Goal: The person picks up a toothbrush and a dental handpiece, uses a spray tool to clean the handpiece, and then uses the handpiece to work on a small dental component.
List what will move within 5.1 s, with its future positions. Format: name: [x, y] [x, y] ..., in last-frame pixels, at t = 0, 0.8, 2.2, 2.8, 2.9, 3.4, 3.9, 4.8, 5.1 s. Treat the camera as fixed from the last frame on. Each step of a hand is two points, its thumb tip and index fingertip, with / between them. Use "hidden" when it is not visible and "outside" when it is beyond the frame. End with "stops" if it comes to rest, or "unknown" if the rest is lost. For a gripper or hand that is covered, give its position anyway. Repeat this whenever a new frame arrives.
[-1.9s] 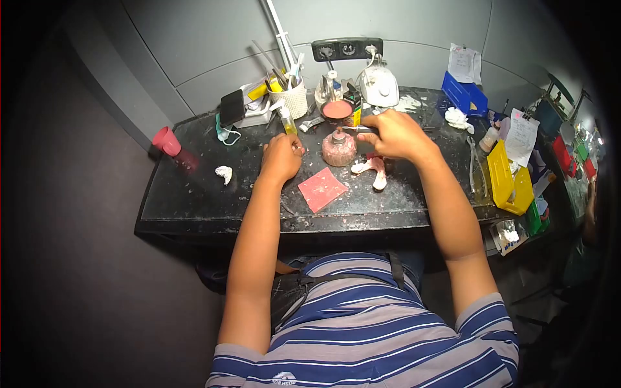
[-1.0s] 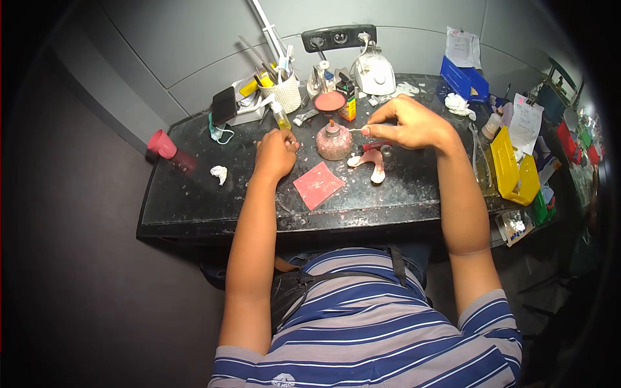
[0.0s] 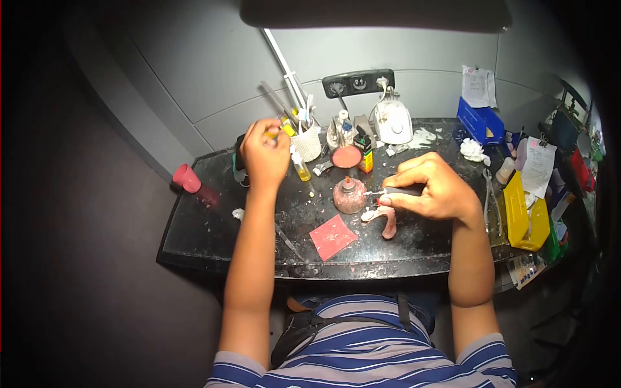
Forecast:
white and teal toothbrush: hidden [197, 125] [353, 255] [356, 269] [349, 266] [340, 268] [339, 275] [352, 263] [349, 265]
black and grey dental handpiece: [405, 192] [392, 168] [400, 259] [401, 258] [399, 257] [395, 259] [407, 267] [407, 272] [400, 272]
left hand: [280, 131]/[277, 123] [210, 119]/[213, 105] [355, 250]/[359, 250] [359, 263]/[361, 263] [353, 260]/[354, 261] [343, 266]/[345, 267] [345, 271]/[345, 268] [353, 257]/[357, 259] [351, 261]/[354, 263]
right hand: [389, 200]/[387, 187] [383, 173]/[384, 162] [395, 266]/[400, 251] [382, 259]/[388, 248] [383, 258]/[389, 246] [383, 260]/[388, 246] [405, 246]/[398, 262] [404, 247]/[394, 274] [396, 249]/[388, 272]

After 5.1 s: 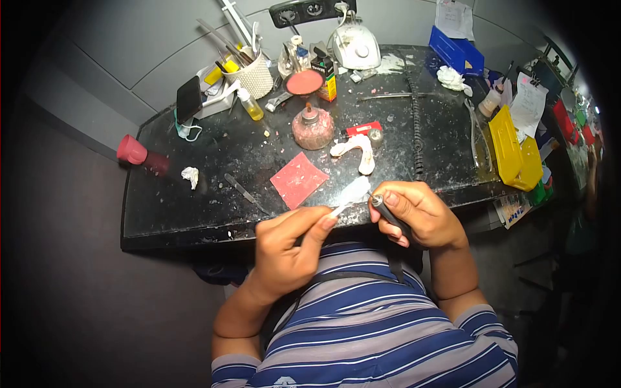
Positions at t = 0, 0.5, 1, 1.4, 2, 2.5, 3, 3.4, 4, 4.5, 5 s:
white and teal toothbrush: [328, 218] [314, 222] [280, 209] [297, 225] [296, 215] [245, 186] [232, 168] [220, 180] stops
black and grey dental handpiece: [392, 217] [384, 203] [378, 206] [378, 198] [373, 197] [371, 196] [388, 211] [370, 226] stops
left hand: [328, 209]/[331, 211] [314, 215]/[319, 219] [281, 205]/[290, 207] [301, 219]/[308, 220] [295, 206]/[303, 207] [247, 184]/[256, 183] [245, 161]/[238, 159] [344, 229]/[338, 210] [332, 226]/[327, 197] [324, 222]/[312, 185] [296, 217]/[264, 163]
right hand: [385, 188]/[376, 218] [361, 202]/[365, 189] [355, 207]/[368, 190] [358, 196]/[370, 183] [356, 194]/[369, 184] [355, 193]/[365, 183] [366, 215]/[372, 209] [349, 233]/[357, 220] stops

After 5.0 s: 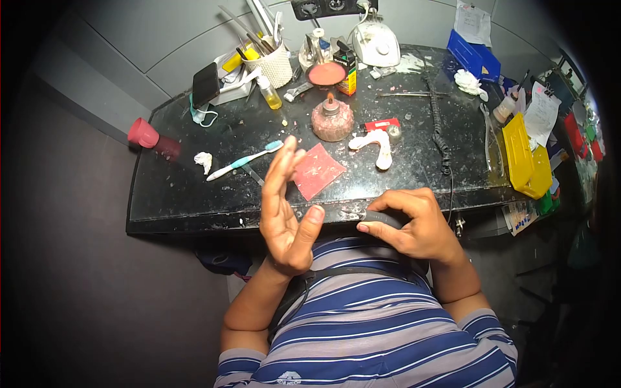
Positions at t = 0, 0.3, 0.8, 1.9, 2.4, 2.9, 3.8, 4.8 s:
black and grey dental handpiece: [385, 219] [385, 219] [384, 220] [384, 221] [387, 219] [392, 213] [404, 194] [401, 190]
small pump bottle of yellow liquid: [270, 94] [270, 94] [270, 94] [270, 94] [270, 94] [270, 94] [269, 92] [275, 108]
left hand: [316, 206]/[287, 149] [312, 202]/[282, 150] [343, 211]/[313, 158] [342, 207]/[336, 205] [278, 194]/[296, 203] [298, 179]/[302, 171] [276, 85]/[262, 84] [282, 105]/[275, 107]
right hand: [363, 226]/[374, 213] [363, 227]/[373, 214] [362, 227]/[372, 215] [362, 229]/[374, 216] [365, 225]/[377, 213] [372, 219]/[383, 207] [384, 196]/[395, 187] [385, 191]/[392, 179]

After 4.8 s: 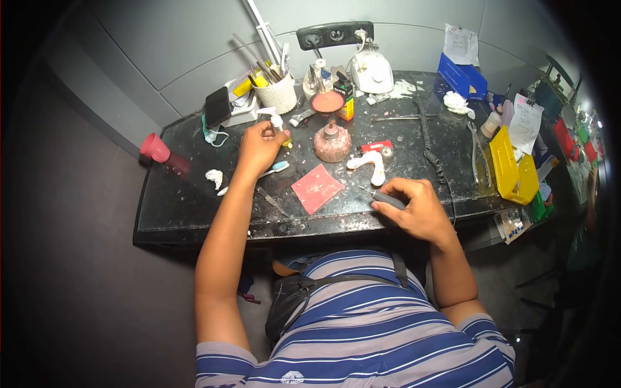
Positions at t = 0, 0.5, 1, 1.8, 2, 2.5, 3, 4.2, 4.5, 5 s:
black and grey dental handpiece: [393, 202] [387, 235] [382, 255] [409, 203] [390, 221] [301, 222] [311, 235] [290, 237] [297, 244] [297, 245]
left hand: [288, 129]/[281, 131] [362, 247]/[372, 209] [344, 250]/[358, 231] [298, 270]/[282, 224] [382, 265]/[378, 217] [314, 222]/[325, 204] [283, 191]/[295, 226] [272, 204]/[282, 242] [284, 216]/[291, 255] [275, 213]/[288, 251]
right hand: [378, 203]/[385, 193] [369, 239]/[369, 222] [368, 261]/[359, 239] [396, 204]/[391, 182] [376, 223]/[369, 201] [371, 236]/[378, 199] [344, 257]/[353, 233] [346, 279]/[345, 246] [348, 265]/[342, 238] [342, 262]/[343, 222]

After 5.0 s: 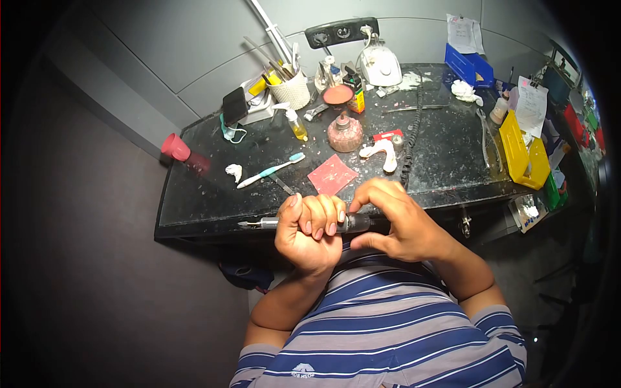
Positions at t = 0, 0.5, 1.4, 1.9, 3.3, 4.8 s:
black and grey dental handpiece: [310, 224] [312, 221] [312, 209] [296, 218] [293, 207] [290, 210]
metal air spray gun: [466, 227] [466, 227] [466, 227] [466, 227] [405, 240] [380, 241]
right hand: [354, 241]/[354, 203] [358, 244]/[358, 213] [377, 220]/[382, 187] [455, 256]/[469, 240] [392, 245]/[395, 230] [375, 250]/[377, 235]

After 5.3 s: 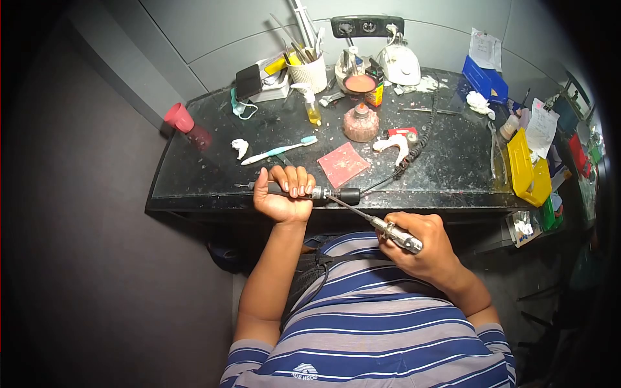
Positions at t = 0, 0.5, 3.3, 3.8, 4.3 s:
metal air spray gun: [393, 233] [394, 232] [368, 238] stops
right hand: [383, 240]/[386, 225] [384, 240]/[387, 225] [364, 246]/[379, 237] stops

